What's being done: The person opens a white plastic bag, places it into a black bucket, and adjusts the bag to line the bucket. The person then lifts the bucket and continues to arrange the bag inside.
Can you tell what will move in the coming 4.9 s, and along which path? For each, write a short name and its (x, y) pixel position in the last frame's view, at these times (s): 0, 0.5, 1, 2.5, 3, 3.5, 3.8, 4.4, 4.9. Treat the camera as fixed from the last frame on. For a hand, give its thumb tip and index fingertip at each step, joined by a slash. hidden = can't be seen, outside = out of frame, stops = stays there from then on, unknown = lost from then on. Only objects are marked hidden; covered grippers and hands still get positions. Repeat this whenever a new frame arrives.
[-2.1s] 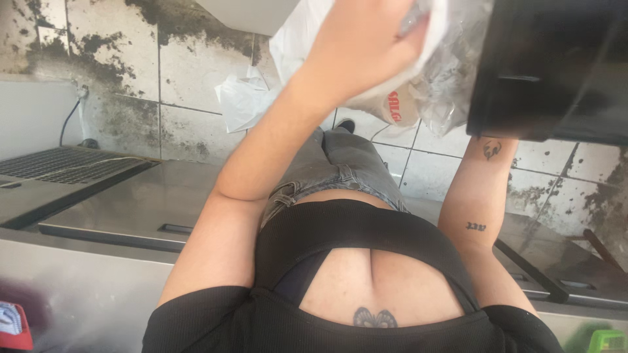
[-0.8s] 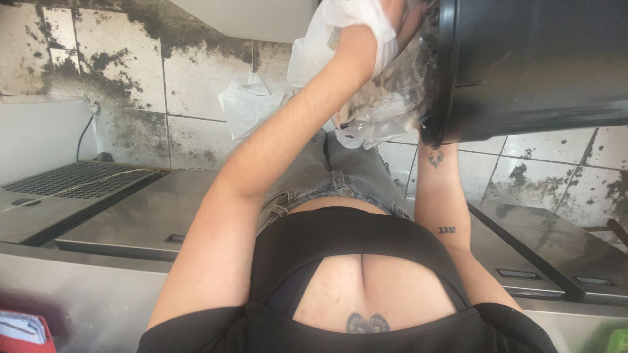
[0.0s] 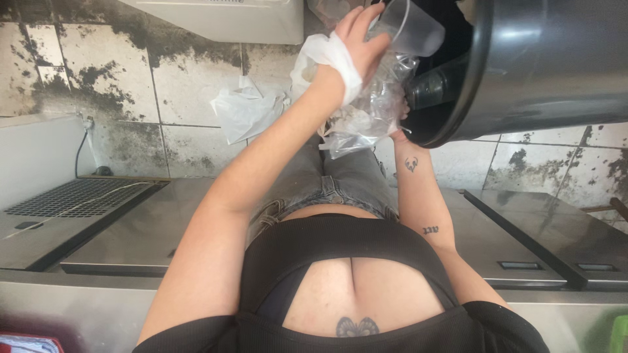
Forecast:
black bucket: (525, 67) (522, 70) (504, 82) (497, 90) (471, 114) (451, 124) (424, 104) (417, 99) (360, 103)
white plastic bag: (348, 93) (350, 112) (345, 125) (364, 136) (334, 136) (322, 138) (314, 136) (309, 135) (285, 152)
clear plastic cup: (410, 27) (376, 62) (353, 92) hidden (312, 114) (317, 115) (307, 108) hidden hidden
white paper sheet: hidden hidden hidden (391, 119) (361, 141) (350, 148) (330, 141) (316, 145) (291, 164)
left hand: (376, 53)/(383, 40) (341, 83)/(355, 72) (369, 151)/(357, 105) (352, 148)/(356, 134) (331, 155)/(336, 142) (311, 150)/(319, 133) (312, 141)/(302, 108) (295, 144)/(312, 118) (312, 111)/(306, 79)
right hand: (417, 84)/(412, 89) (423, 89)/(425, 95) (414, 99)/(410, 106) (414, 120)/(420, 126) (380, 136)/(364, 129) (357, 141)/(354, 140) (354, 139)/(357, 141) (356, 139)/(360, 144) (322, 167)/(327, 168)

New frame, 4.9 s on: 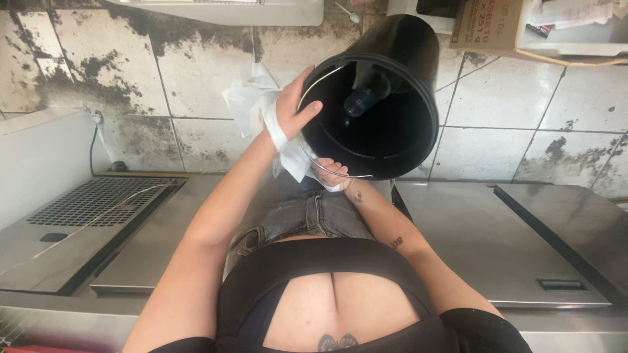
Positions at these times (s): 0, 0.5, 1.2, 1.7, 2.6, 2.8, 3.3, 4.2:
black bucket: (373, 103) (346, 86) (346, 69) (348, 30) (355, 38) (315, 43) stops
white plastic bag: (289, 147) (296, 151) (331, 146) (368, 102) (381, 93) (384, 85) (381, 68) (351, 36)
clear plastic cup: hidden hidden hidden hidden (375, 96) (372, 91) (369, 81) (338, 43)
white paper sheet: (297, 160) (303, 158) (345, 145) (382, 94) (398, 81) (396, 78) (401, 68) (376, 37)
left hand: (318, 105)/(310, 67) (286, 104)/(279, 84) (323, 114)/(298, 102) (378, 110)/(359, 94) (395, 98)/(389, 89) (393, 96)/(389, 86) (394, 90)/(384, 74) (363, 56)/(347, 31)
right hand: (330, 159)/(335, 159) (334, 150)/(333, 157) (390, 109)/(391, 110) (397, 55)/(399, 56) (384, 44)/(390, 51) (394, 50)/(401, 49) (401, 37)/(396, 42) (386, 1)/outside

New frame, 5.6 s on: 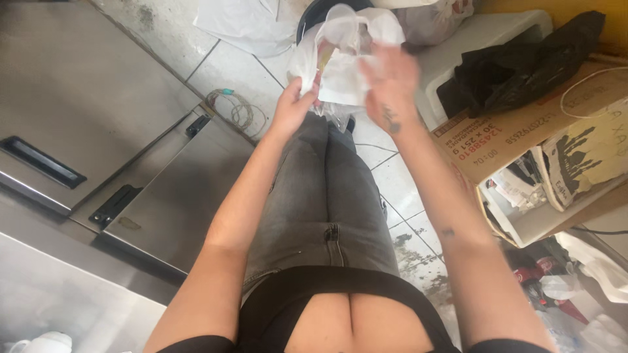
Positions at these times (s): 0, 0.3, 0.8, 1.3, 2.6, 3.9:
white paper sheet: (343, 78) (339, 95) hidden hidden hidden hidden
left hand: (315, 88)/(318, 84) (319, 97)/(324, 89) (325, 97)/(329, 83) (324, 92)/(329, 76) (311, 102)/(317, 83) (336, 121)/(332, 95)
right hand: (374, 90)/(364, 54) (351, 84)/(334, 49) (336, 84)/(330, 77) (330, 74)/(330, 54) (348, 75)/(349, 75) (346, 88)/(338, 62)

